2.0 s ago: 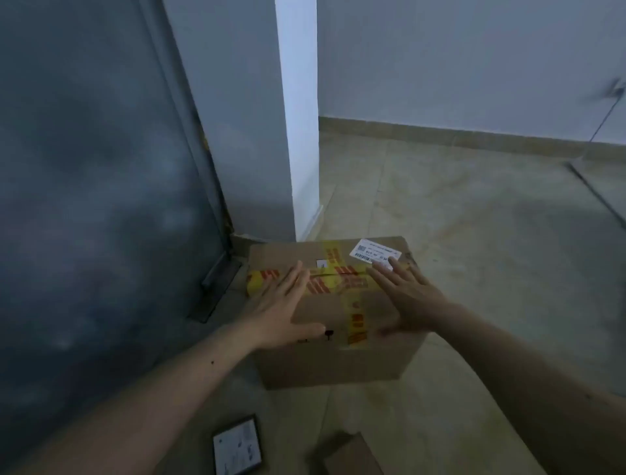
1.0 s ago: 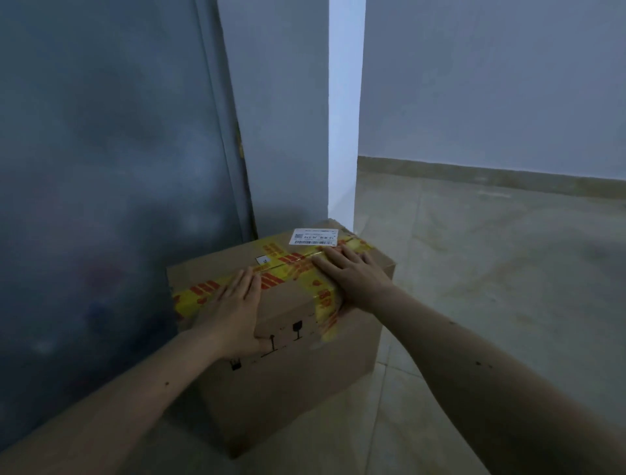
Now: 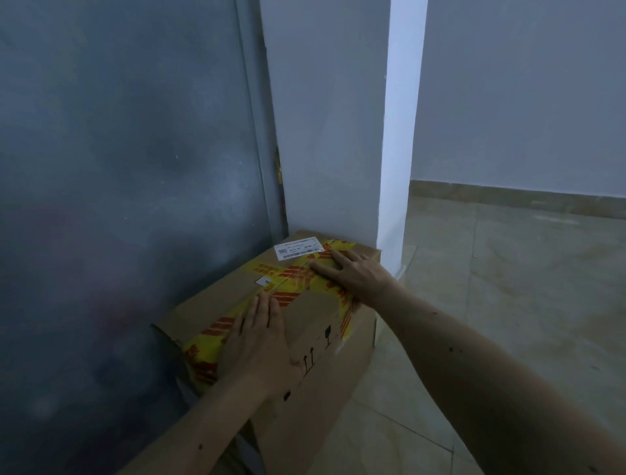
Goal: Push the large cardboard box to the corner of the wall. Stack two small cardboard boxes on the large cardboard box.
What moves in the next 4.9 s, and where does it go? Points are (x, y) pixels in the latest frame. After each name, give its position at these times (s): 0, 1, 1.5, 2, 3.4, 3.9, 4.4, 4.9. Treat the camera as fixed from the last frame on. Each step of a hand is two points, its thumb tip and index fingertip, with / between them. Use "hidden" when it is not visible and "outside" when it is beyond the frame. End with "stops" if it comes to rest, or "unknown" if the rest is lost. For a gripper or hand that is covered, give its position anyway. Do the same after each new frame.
large cardboard box with yellow tape: (276, 348) (276, 346) (286, 323) (269, 362) stops
small cardboard box with white label: outside outside outside outside outside outside (362, 437) (271, 267)
small plain cardboard box: outside outside outside outside outside outside (470, 461) (341, 278)
left hand: (306, 351)/(271, 287) (314, 334)/(284, 277) (323, 321)/(301, 282) outside outside outside outside/(370, 345) (256, 300)/(284, 221)
right hand: (345, 309)/(310, 257) (342, 329)/(315, 265) (347, 417)/(323, 334) outside outside outside outside/(441, 363) (338, 315)/(341, 230)

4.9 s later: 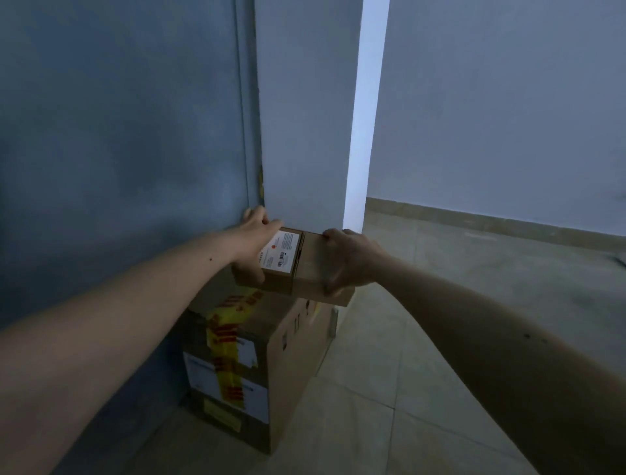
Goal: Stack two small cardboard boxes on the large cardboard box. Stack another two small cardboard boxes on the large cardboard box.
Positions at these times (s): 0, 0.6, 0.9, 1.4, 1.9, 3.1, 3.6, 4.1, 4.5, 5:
small cardboard box with white label: (273, 259) (246, 267) (247, 257) (253, 254) (247, 251) stops
small plain cardboard box: (322, 266) (291, 274) (285, 267) (286, 263) (292, 259) stops
small brown box with thin sticker: outside outside outside outside outside outside outside outside outside (306, 449)
small cardboard box with barcode label: outside outside outside outside outside outside outside outside outside (377, 445)
left hand: (262, 282)/(280, 227) (240, 279)/(266, 243) (235, 261)/(268, 235) (238, 255)/(263, 229) (271, 304)/(292, 262) outside outside outside outside (296, 469)/(329, 369)
right hand: (320, 291)/(321, 235) (278, 279)/(288, 253) (272, 270)/(283, 246) (270, 271)/(290, 233) (314, 329)/(337, 273) outside outside outside outside outside/(370, 383)

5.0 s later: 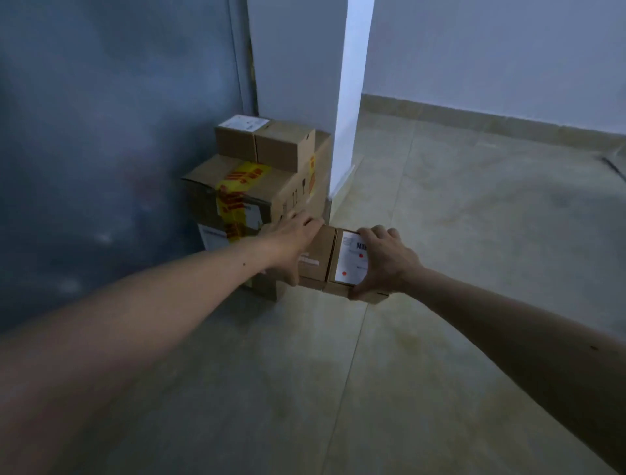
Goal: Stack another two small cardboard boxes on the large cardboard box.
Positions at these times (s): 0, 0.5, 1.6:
small brown box with thin sticker: (305, 256) (231, 149) (216, 158)
small cardboard box with barcode label: (358, 264) (280, 162) (255, 160)
left hand: (298, 284)/(323, 222) (221, 168)/(255, 121) (219, 181)/(244, 127)
right hand: (345, 294)/(356, 233) (270, 186)/(287, 129) (239, 169)/(261, 139)

